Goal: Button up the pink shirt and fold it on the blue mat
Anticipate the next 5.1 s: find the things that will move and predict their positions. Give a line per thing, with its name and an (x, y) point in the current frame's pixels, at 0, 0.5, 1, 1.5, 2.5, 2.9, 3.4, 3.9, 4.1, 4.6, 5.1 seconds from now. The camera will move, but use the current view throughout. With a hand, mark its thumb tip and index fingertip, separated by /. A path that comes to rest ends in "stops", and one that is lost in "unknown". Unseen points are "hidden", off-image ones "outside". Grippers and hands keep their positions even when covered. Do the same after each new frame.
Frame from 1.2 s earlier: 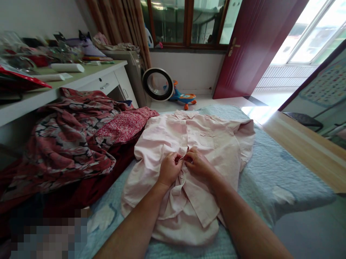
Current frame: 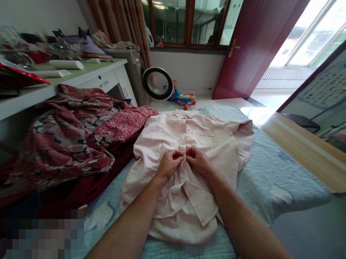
left hand: (186, 157)/(184, 157) (186, 158)/(185, 158) (185, 158)/(186, 157) (185, 159)/(185, 160) (186, 159)/(186, 159) (183, 154)/(185, 152) (184, 159)/(186, 156) (186, 151)/(182, 151) (184, 151)/(183, 151) (180, 146)/(182, 146) (181, 147)/(183, 145)
right hand: (185, 157)/(186, 156) (186, 158)/(188, 152) (186, 159)/(187, 151) (187, 159)/(187, 150) (185, 156)/(189, 149) (188, 158)/(185, 157) (192, 155)/(184, 152) (190, 151)/(187, 150) (189, 151)/(186, 150) (187, 148)/(185, 147) (187, 145)/(184, 146)

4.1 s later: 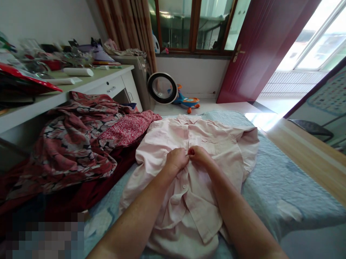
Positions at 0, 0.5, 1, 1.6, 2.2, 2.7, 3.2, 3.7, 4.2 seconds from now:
left hand: (186, 157)/(185, 157) (182, 153)/(183, 153) (183, 153)/(185, 151) (187, 152)/(189, 150) (186, 150)/(188, 149) (189, 151)/(189, 151) (189, 152)/(189, 152) (190, 152)/(188, 153) (189, 150)/(184, 152)
right hand: (191, 157)/(188, 157) (189, 154)/(187, 153) (189, 151)/(186, 152) (188, 151)/(188, 152) (187, 151)/(187, 150) (189, 152)/(190, 150) (187, 148)/(191, 148) (188, 149)/(192, 145) (186, 151)/(188, 147)

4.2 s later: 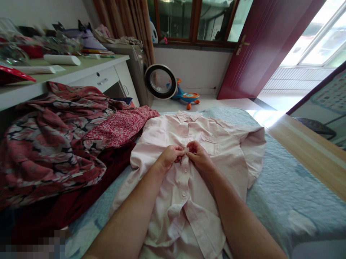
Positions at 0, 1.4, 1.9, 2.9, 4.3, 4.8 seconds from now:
left hand: (189, 153)/(184, 154) (189, 154)/(186, 151) (183, 151)/(184, 151) (186, 150)/(189, 149) stops
right hand: (186, 153)/(188, 148) (194, 155)/(185, 145) (189, 152)/(186, 151) (190, 149)/(190, 149) stops

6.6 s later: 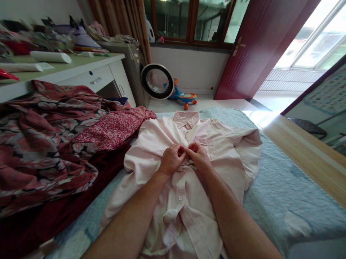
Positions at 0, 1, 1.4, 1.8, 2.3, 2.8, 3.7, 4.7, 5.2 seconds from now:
left hand: (185, 153)/(185, 152) (185, 152)/(182, 152) (184, 152)/(182, 154) (185, 153)/(182, 154) (182, 151)/(183, 145) (176, 150)/(183, 140) (172, 152)/(172, 152) (187, 150)/(188, 149) (185, 150)/(188, 150)
right hand: (185, 149)/(189, 149) (184, 151)/(188, 147) (184, 152)/(187, 148) (185, 152)/(188, 148) (189, 156)/(184, 152) (193, 149)/(190, 150) (190, 154)/(189, 158) (191, 150)/(188, 147) (189, 149)/(187, 148)

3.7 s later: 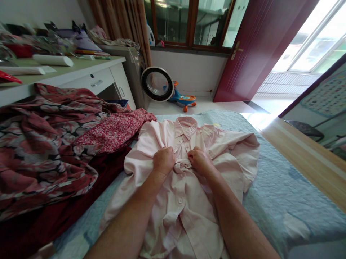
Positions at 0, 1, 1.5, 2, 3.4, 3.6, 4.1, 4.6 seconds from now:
left hand: (171, 154)/(172, 154) (186, 153)/(188, 151) (184, 152)/(188, 153) (186, 153)/(187, 153) (185, 156)/(185, 158) stops
right hand: (190, 156)/(188, 160) (190, 152)/(188, 149) (188, 151)/(187, 151) (188, 153)/(189, 151) (187, 153)/(189, 148) (187, 152)/(190, 148) (185, 154)/(188, 154) (185, 155)/(187, 155)

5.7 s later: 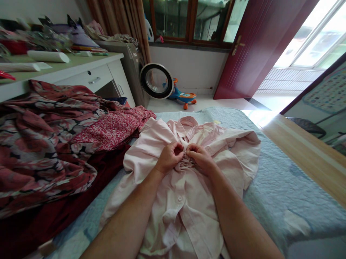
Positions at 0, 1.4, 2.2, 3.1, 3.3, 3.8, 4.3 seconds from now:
left hand: (183, 153)/(184, 150) (176, 151)/(178, 150) (183, 145)/(183, 147) (185, 147)/(188, 146) (183, 148)/(187, 146) stops
right hand: (187, 153)/(188, 155) (193, 153)/(188, 145) (190, 144)/(186, 142) (188, 146)/(187, 145) (187, 148)/(187, 148) (187, 148)/(189, 144) (187, 150)/(189, 143)

